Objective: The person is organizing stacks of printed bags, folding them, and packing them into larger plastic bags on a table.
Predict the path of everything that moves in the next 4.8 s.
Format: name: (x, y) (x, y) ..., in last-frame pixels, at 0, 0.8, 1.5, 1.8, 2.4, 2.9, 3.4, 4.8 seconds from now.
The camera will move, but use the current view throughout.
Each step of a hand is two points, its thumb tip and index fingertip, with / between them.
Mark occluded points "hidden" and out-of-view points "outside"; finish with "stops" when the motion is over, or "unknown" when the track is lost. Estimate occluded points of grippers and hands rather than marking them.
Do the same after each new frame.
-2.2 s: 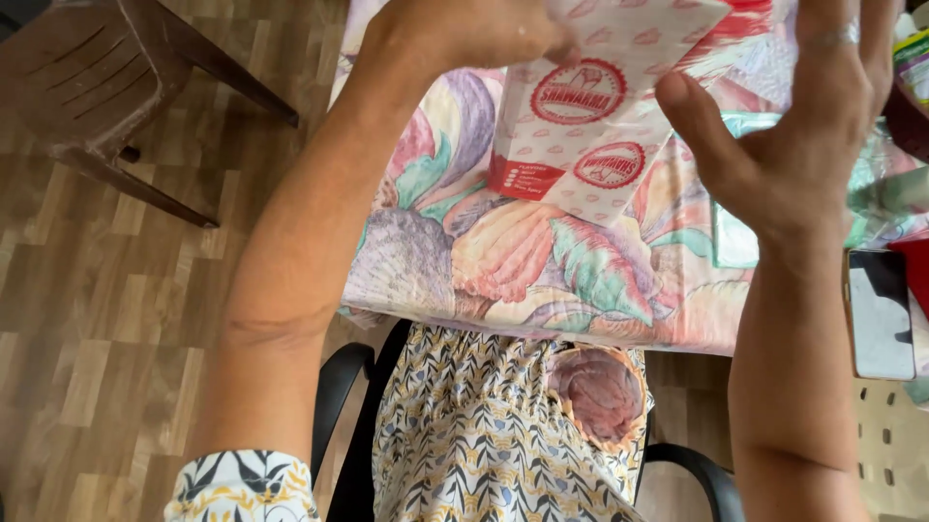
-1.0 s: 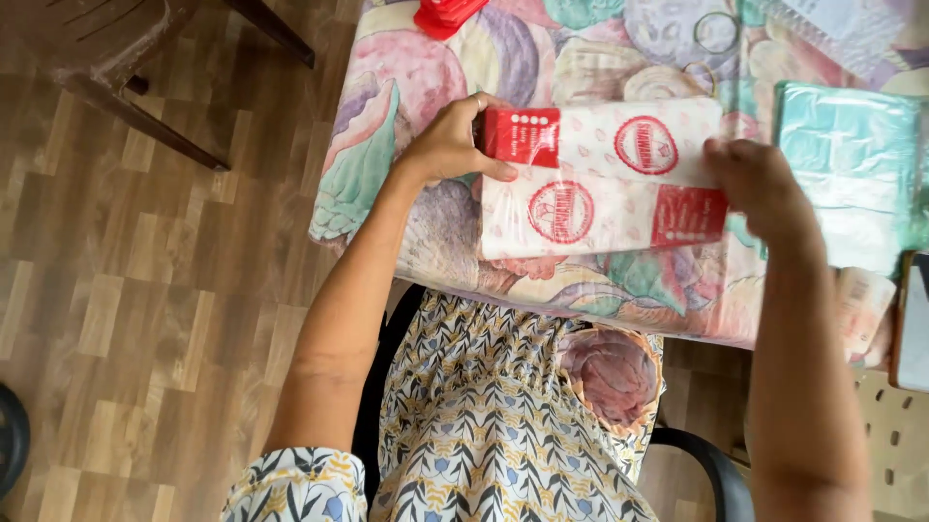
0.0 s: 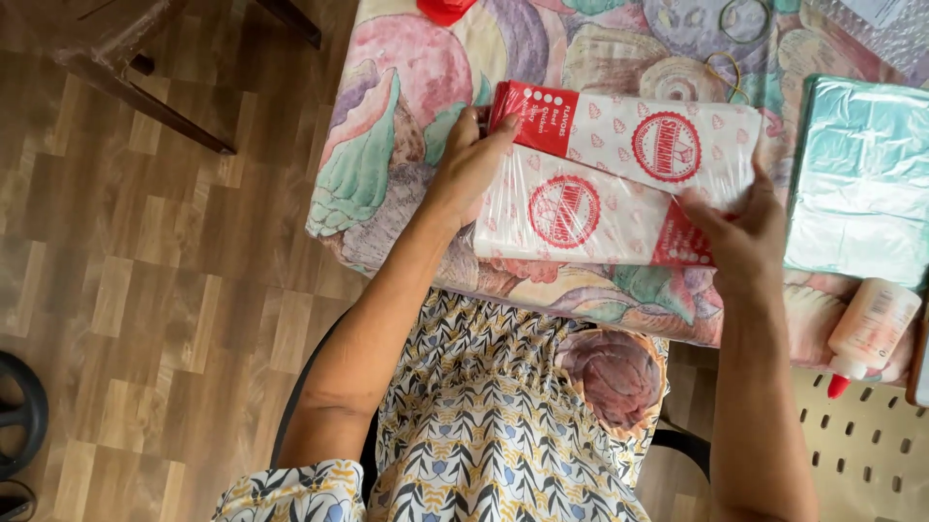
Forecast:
plastic-wrapped pack of red and white shawarma bags: (617, 175) (616, 191) (602, 183) (597, 183) (605, 191) (698, 159) (595, 277) (657, 266)
left hand: (518, 115)/(512, 122) (509, 146)/(519, 92) (542, 158)/(530, 95) (529, 144)/(515, 82) (547, 146)/(498, 129) (548, 167)/(527, 97) (479, 305)/(500, 285) (660, 276)/(694, 254)
right hand: (702, 178)/(733, 155) (694, 196)/(716, 202) (618, 199)/(632, 142) (625, 197)/(658, 131) (691, 194)/(717, 198) (767, 214)/(899, 159) (687, 330)/(680, 307) (703, 335)/(786, 214)

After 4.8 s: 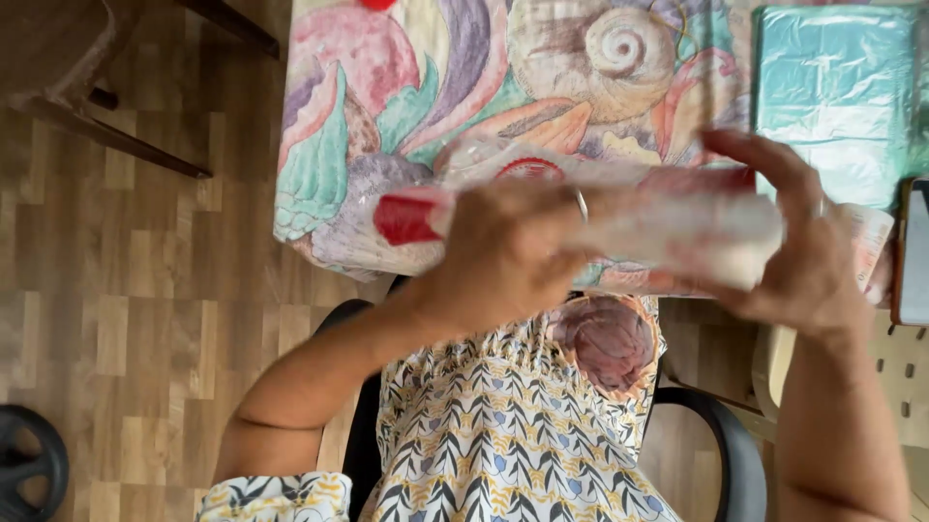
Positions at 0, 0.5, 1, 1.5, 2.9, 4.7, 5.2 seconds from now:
plastic-wrapped pack of red and white shawarma bags: (610, 220) (666, 77) (662, 81) (692, 100) (644, 94) (634, 100) (621, 108)
left hand: (610, 229)/(635, 200) (563, 59)/(551, 31) (671, 72)/(626, 20) (716, 85)/outside (600, 48)/(559, 27) (567, 109)/(548, 31) (570, 104)/(544, 55)
right hand: (668, 284)/(729, 151) (723, 113)/outside (663, 128)/outside (784, 75)/(847, 7) (727, 25)/(751, 14) outside unknown

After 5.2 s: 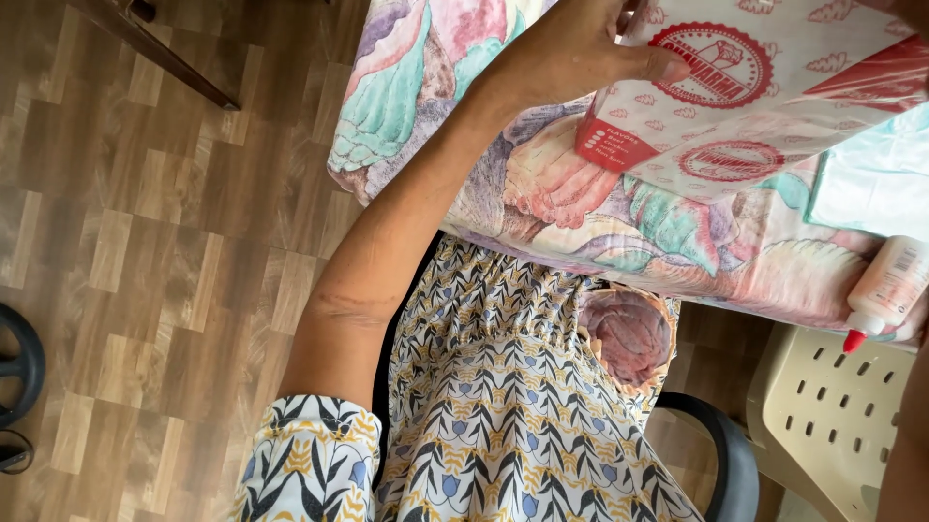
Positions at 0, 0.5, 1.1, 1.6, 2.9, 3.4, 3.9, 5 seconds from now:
plastic-wrapped pack of red and white shawarma bags: (740, 84) (742, 85) (830, 44) (893, 59) (838, 93) (853, 85) (869, 76) (781, 72)
left hand: (688, 71)/(670, 15) (713, 48)/(674, 13) (744, 33)/outside (913, 144)/outside (881, 127)/outside unknown

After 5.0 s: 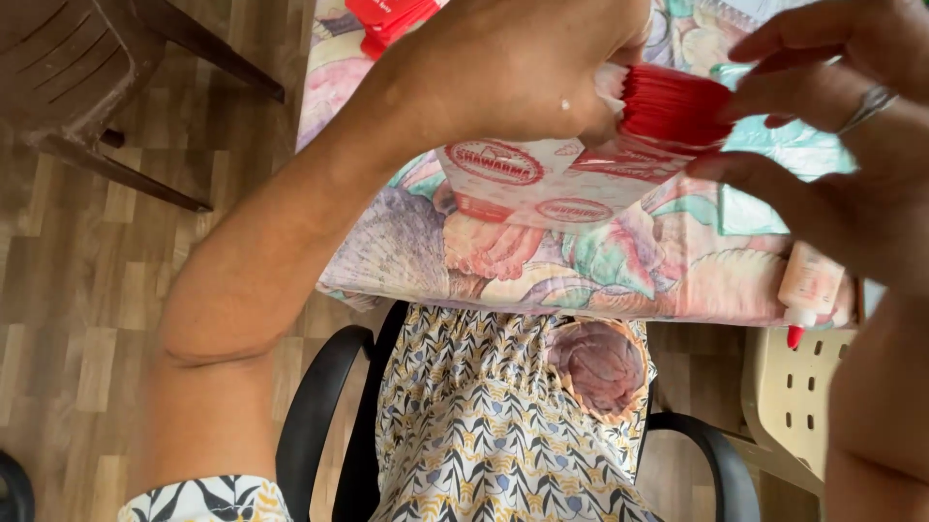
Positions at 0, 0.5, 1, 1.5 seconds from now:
plastic-wrapped pack of red and white shawarma bags: (595, 148) (571, 152) (567, 161) (574, 142)
left hand: (596, 149)/(591, 95) (597, 179)/(584, 98) (604, 191)/(594, 102) (612, 149)/(591, 61)
right hand: (699, 173)/(731, 101) (645, 181)/(625, 73) (623, 183)/(623, 107) (691, 144)/(688, 58)

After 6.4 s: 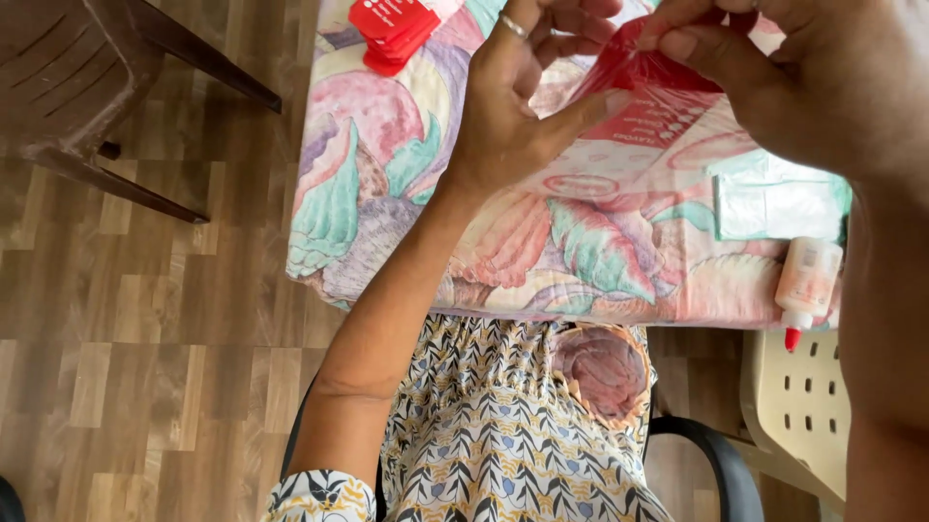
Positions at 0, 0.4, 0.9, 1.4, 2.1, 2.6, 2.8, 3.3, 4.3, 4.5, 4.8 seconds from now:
plastic-wrapped pack of red and white shawarma bags: (646, 116) (651, 118) (657, 106) (703, 92) (723, 90) (737, 83) (743, 85) (719, 88) (708, 104) stops
red tape dispenser: hidden hidden hidden outside outside (916, 156) (814, 117) (787, 137) (792, 153) stops
left hand: (628, 93)/(597, 5) (642, 89)/(648, 32) (638, 73)/(658, 33) (644, 69)/(652, 25) (653, 50)/(644, 13) (656, 49)/(655, 13) (657, 46)/(656, 13) (641, 53)/(650, 17) (633, 55)/(642, 16) (635, 56)/(645, 8) (644, 59)/(641, 25)
right hand: (674, 21)/(662, 42) (672, 30)/(673, 15) (661, 29)/(679, 5) (841, 30)/(830, 17) outside (882, 209)/outside (778, 160)/(840, 152) (816, 135)/(803, 149) (786, 207)/(785, 220) (822, 204)/(817, 200) (905, 210)/(877, 202)

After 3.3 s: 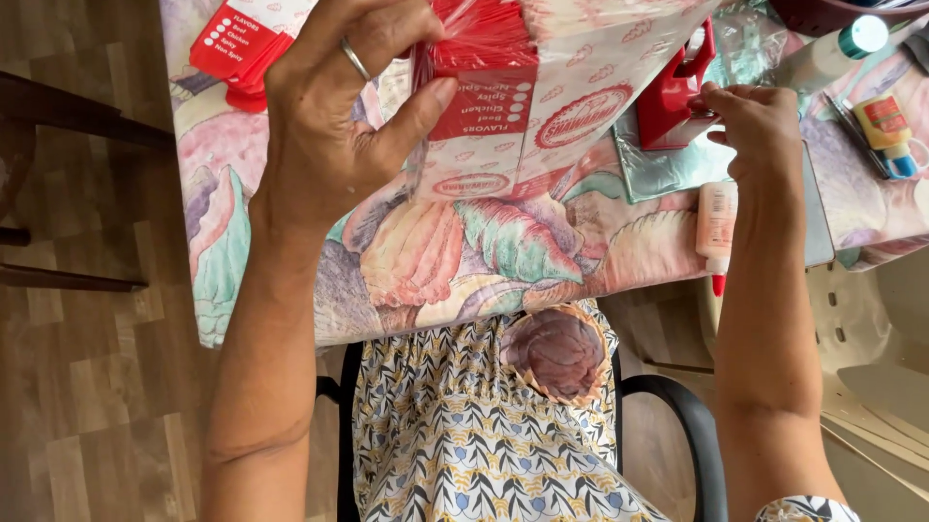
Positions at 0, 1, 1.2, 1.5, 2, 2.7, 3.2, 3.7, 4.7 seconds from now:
plastic-wrapped pack of red and white shawarma bags: (537, 90) (537, 105) (537, 106) (536, 110) (510, 101) (459, 138) (469, 132) (479, 115) (489, 146)
left hand: (447, 70)/(441, 32) (447, 69)/(437, 29) (451, 70)/(436, 21) (461, 70)/(441, 38) (407, 77)/(432, 24) (339, 75)/(410, 56) (454, 72)/(415, 23) (446, 82)/(414, 45) (449, 130)/(434, 105)
right hand: (703, 82)/(696, 98) (690, 160)/(691, 173) (727, 148)/(721, 145) (808, 134)/(781, 131) outside (532, 3)/(557, 34) outside (538, 14)/outside (452, 31)/(463, 4)

